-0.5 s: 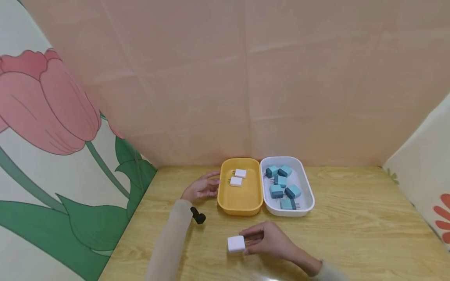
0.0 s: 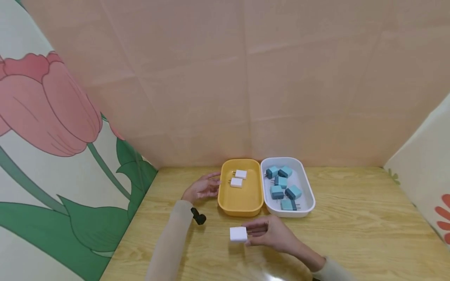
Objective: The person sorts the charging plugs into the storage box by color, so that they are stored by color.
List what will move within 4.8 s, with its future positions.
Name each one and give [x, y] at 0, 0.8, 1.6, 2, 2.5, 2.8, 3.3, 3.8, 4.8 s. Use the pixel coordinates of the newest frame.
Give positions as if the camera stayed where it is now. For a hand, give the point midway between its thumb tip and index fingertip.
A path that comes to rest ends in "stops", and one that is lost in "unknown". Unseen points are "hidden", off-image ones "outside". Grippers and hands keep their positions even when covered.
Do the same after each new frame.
white charging plug: [238, 234] [239, 223] [242, 218] [241, 213] [242, 207] [241, 204] [242, 196] [239, 191] [236, 187]
right hand: [252, 235] [253, 223] [255, 219] [255, 214] [255, 208] [255, 205] [255, 197] [251, 192] [248, 186]

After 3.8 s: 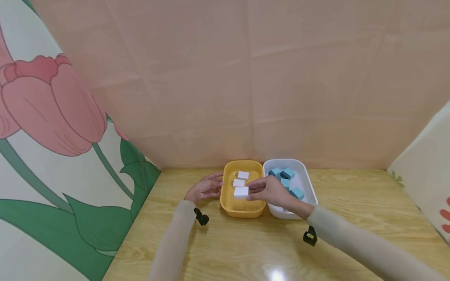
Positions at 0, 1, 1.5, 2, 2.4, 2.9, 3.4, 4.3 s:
right hand: [254, 193] [251, 187] [247, 186] [245, 187] [244, 191] [244, 194] [244, 194] [250, 187]

